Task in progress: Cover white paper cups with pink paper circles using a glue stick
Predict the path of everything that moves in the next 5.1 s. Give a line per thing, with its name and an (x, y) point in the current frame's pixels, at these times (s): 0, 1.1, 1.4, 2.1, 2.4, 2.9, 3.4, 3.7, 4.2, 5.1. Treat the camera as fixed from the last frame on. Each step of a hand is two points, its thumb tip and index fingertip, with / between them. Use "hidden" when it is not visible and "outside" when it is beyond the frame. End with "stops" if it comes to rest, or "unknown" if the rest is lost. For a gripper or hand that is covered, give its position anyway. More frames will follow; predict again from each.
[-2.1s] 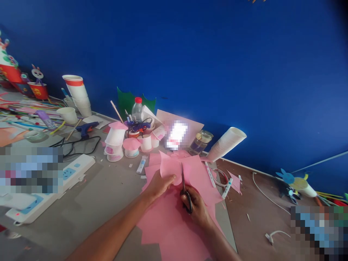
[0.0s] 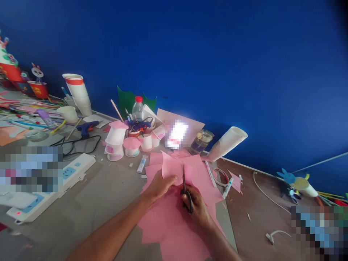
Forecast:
black-handled scissors: (185, 189) (186, 190) (186, 189) (186, 189) (186, 189) (187, 189) (186, 189) (186, 189) (185, 189) (210, 187)
large pink paper sheet: (198, 178) (199, 178) (199, 179) (199, 179) (199, 178) (200, 178) (200, 179) (200, 179) (199, 176) (199, 171)
right hand: (183, 193)/(182, 197) (184, 194)/(182, 198) (185, 193)/(182, 199) (184, 193)/(183, 198) (184, 193)/(181, 194) (185, 193)/(184, 199) (184, 192)/(181, 194) (184, 192)/(184, 199) (183, 193)/(181, 194) (215, 186)/(203, 181)

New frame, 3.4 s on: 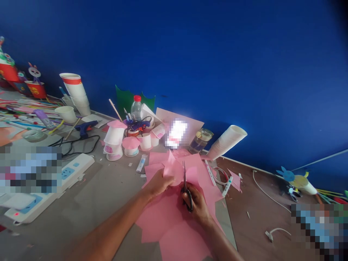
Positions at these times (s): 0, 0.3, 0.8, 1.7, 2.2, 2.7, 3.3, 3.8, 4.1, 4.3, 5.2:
black-handled scissors: (185, 188) (185, 188) (185, 188) (210, 186) (188, 189) (189, 186) (188, 184) stops
large pink paper sheet: (199, 178) (199, 178) (199, 175) (198, 170) (201, 174) (200, 172) (201, 170) (198, 169) stops
right hand: (183, 192)/(181, 193) (183, 191)/(183, 198) (182, 192)/(181, 194) (214, 185)/(202, 180) (187, 190)/(181, 184) (189, 189)/(182, 188) (186, 187)/(185, 191) (185, 186)/(189, 192) (184, 186)/(189, 193) stops

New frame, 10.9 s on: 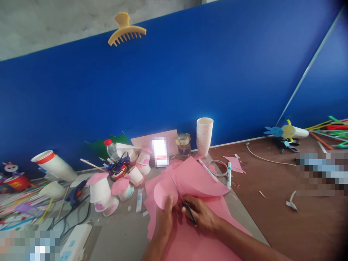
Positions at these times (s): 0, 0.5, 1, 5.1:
left hand: (173, 194)/(174, 208) (172, 194)/(174, 208) (170, 193)/(174, 213) (164, 192)/(163, 204)
right hand: (181, 209)/(183, 214) (181, 208)/(182, 215) (179, 209)/(180, 213) (182, 205)/(183, 207)

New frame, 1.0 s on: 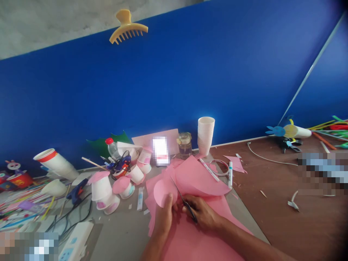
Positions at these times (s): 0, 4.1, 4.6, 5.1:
left hand: (171, 192)/(175, 211) (165, 191)/(164, 203) (167, 193)/(165, 206) (168, 194)/(165, 206)
right hand: (180, 207)/(181, 212) (183, 204)/(184, 205) (182, 205)/(185, 208) (182, 206)/(187, 209)

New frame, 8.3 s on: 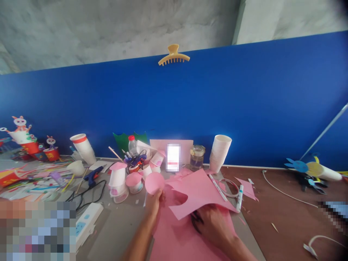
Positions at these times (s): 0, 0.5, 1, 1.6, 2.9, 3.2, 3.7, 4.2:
large pink paper sheet: (200, 193) (193, 200) stops
pink paper circle: (155, 183) (158, 183) (169, 186) (179, 193) (180, 189) stops
slim white pen: (218, 188) (218, 188) (218, 188) (218, 188) (212, 178) (215, 182) (211, 185) (194, 184)
left hand: (163, 187)/(163, 194) (165, 188)/(165, 196) (173, 193)/(174, 203) (176, 195)/(175, 202) (171, 192)/(173, 200) (172, 193)/(173, 201) (172, 193)/(173, 201) (172, 193)/(174, 196)
right hand: (199, 218)/(194, 214) (196, 217)/(194, 224) (192, 198)/(188, 194) (185, 194)/(185, 187) (217, 188)/(213, 182) (218, 188)/(216, 184) (215, 187)/(215, 187) (200, 186)/(196, 186)

